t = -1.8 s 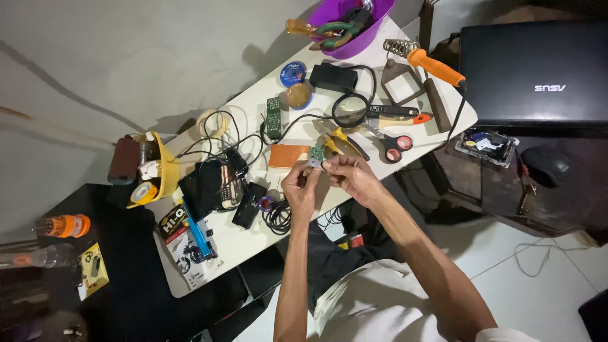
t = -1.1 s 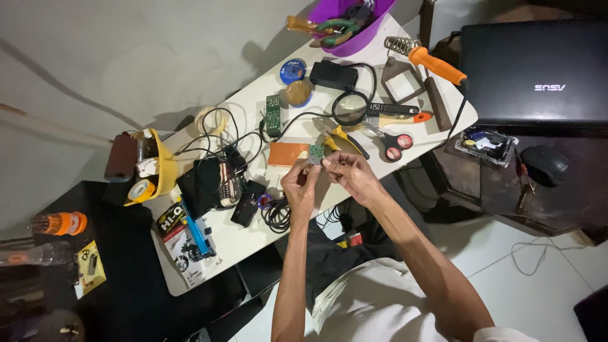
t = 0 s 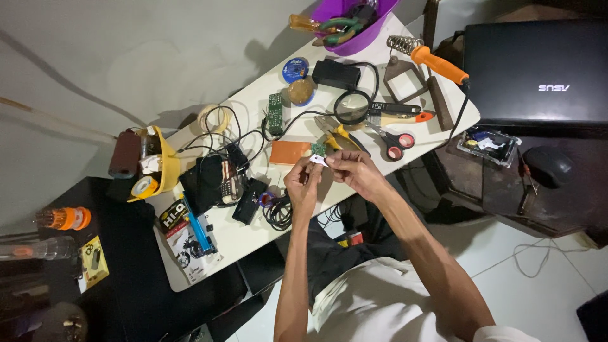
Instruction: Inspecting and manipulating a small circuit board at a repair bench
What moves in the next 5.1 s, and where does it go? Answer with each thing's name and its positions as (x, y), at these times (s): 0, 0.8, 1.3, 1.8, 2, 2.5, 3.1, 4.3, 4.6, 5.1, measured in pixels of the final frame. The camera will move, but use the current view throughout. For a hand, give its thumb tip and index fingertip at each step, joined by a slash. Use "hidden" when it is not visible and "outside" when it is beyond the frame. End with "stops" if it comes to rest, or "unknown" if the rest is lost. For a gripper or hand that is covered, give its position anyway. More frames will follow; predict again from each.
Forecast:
small silver metal blade with a hole: (319, 161) (319, 161) (317, 159) (317, 157) (318, 159) (317, 159) (320, 165) (335, 145) (342, 142) (335, 146)
tiny dark electronic component: hidden hidden hidden hidden hidden hidden (310, 170) (312, 159) stops
right hand: (328, 161)/(334, 165) (328, 161)/(334, 165) (325, 161)/(327, 162) (324, 161)/(326, 160) (326, 161)/(328, 162) (325, 161)/(326, 162) (331, 167)/(327, 163) (345, 151)/(342, 145) (347, 147)/(341, 139) (337, 155)/(339, 145)

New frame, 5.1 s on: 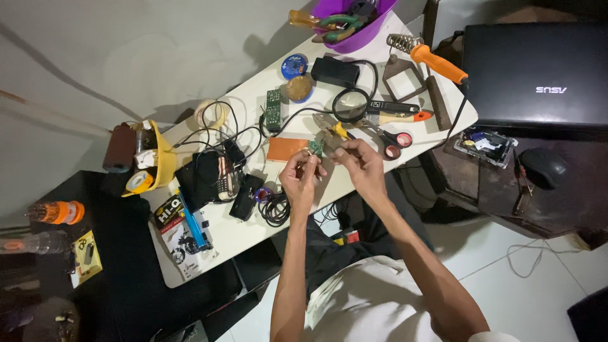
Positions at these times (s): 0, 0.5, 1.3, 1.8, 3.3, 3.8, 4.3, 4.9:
small silver metal blade with a hole: (334, 143) (323, 156) (318, 157) (317, 156) (330, 139) (329, 144) (324, 146) (329, 144)
tiny dark electronic component: (311, 154) (310, 156) (310, 157) (309, 157) (315, 152) (320, 156) (318, 156) (325, 155)
left hand: (314, 157)/(313, 154) (316, 159)/(313, 153) (314, 157)/(312, 155) (313, 157)/(312, 154) (319, 155)/(319, 155) (325, 159)/(322, 154) (315, 159)/(321, 159) (329, 161)/(326, 155)
right hand: (337, 153)/(338, 143) (325, 156)/(324, 154) (324, 160)/(323, 162) (325, 159)/(322, 161) (331, 145)/(338, 140) (329, 147)/(331, 142) (324, 151)/(323, 150) (336, 147)/(332, 138)

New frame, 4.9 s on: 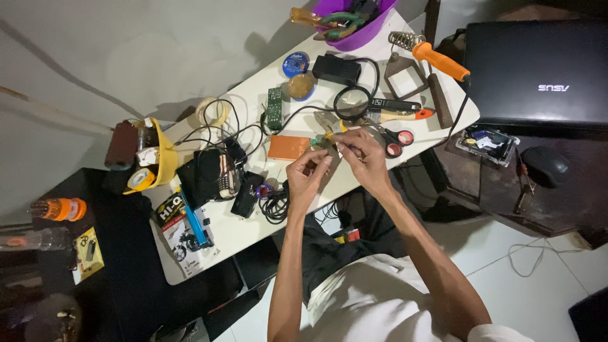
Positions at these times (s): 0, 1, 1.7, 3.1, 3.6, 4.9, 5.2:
small silver metal blade with a hole: (331, 142) (334, 151) (339, 153) (333, 154) stops
right hand: (337, 145)/(333, 136) (343, 155)/(340, 154) (343, 157)/(342, 163) (339, 156)/(340, 164) (334, 156)/(335, 162) (334, 156)/(333, 158) (336, 155)/(330, 158)

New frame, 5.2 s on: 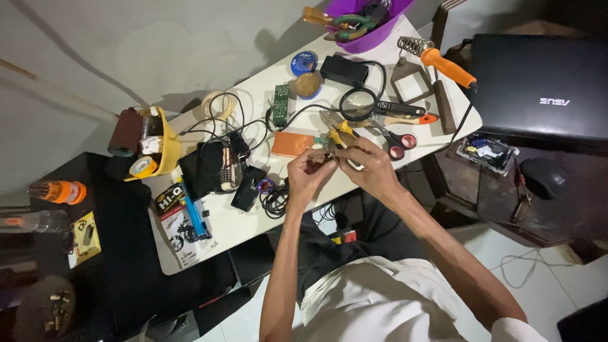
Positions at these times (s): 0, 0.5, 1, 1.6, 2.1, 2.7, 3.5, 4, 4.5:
small silver metal blade with a hole: (333, 151) (331, 148) (331, 150) (327, 149) (327, 149) (329, 144) (331, 138) (326, 134) (325, 132)
left hand: (338, 162)/(330, 152) (329, 157)/(324, 151) (330, 157)/(328, 156) (324, 154)/(323, 153) (327, 155)/(328, 155) (325, 156)/(322, 150) (334, 158)/(329, 148) stops
right hand: (340, 154)/(334, 155) (336, 155)/(333, 150) (335, 154)/(330, 154) (330, 154)/(328, 154) (331, 154)/(328, 152) (332, 156)/(333, 147) (333, 146)/(338, 143) (326, 143)/(330, 139) (330, 144)/(327, 140)

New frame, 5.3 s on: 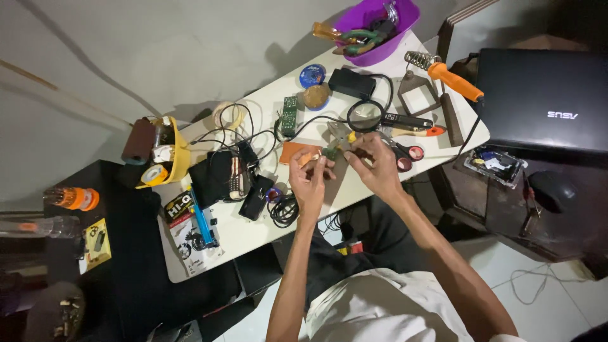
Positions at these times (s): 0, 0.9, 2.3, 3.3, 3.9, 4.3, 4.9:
small silver metal blade with a hole: (343, 143) (332, 155) (333, 159) (332, 161) (334, 158) (337, 156) (336, 148)
tiny dark electronic component: (318, 157) (321, 156) (327, 160) stops
left hand: (322, 157)/(311, 148) (321, 158)/(324, 152) (332, 161)/(334, 162) (329, 164)/(330, 160) (333, 164)/(333, 160) (334, 165)/(331, 158) (336, 166)/(329, 148)
right hand: (349, 153)/(356, 142) (337, 158)/(336, 161) (338, 161)/(338, 163) (337, 163)/(334, 167) (342, 163)/(339, 159) (344, 161)/(345, 155) (340, 160)/(342, 152)

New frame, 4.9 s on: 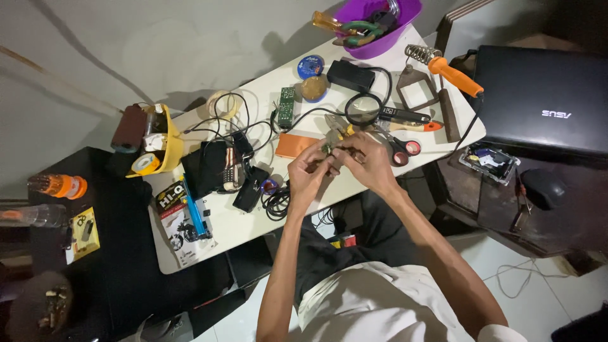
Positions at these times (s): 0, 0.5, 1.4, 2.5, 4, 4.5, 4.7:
small silver metal blade with a hole: (333, 141) (334, 141) (334, 151) (334, 155) (326, 157) stops
tiny dark electronic component: (328, 151) (326, 153) (327, 154) (327, 156) (320, 161) stops
left hand: (333, 158)/(326, 140) (333, 158)/(330, 154) stops
right hand: (337, 152)/(340, 144) (341, 147)/(343, 142) (341, 156)/(336, 153) (337, 156)/(338, 163) (334, 159)/(336, 161) (331, 155)/(334, 158) (331, 155)/(334, 156)

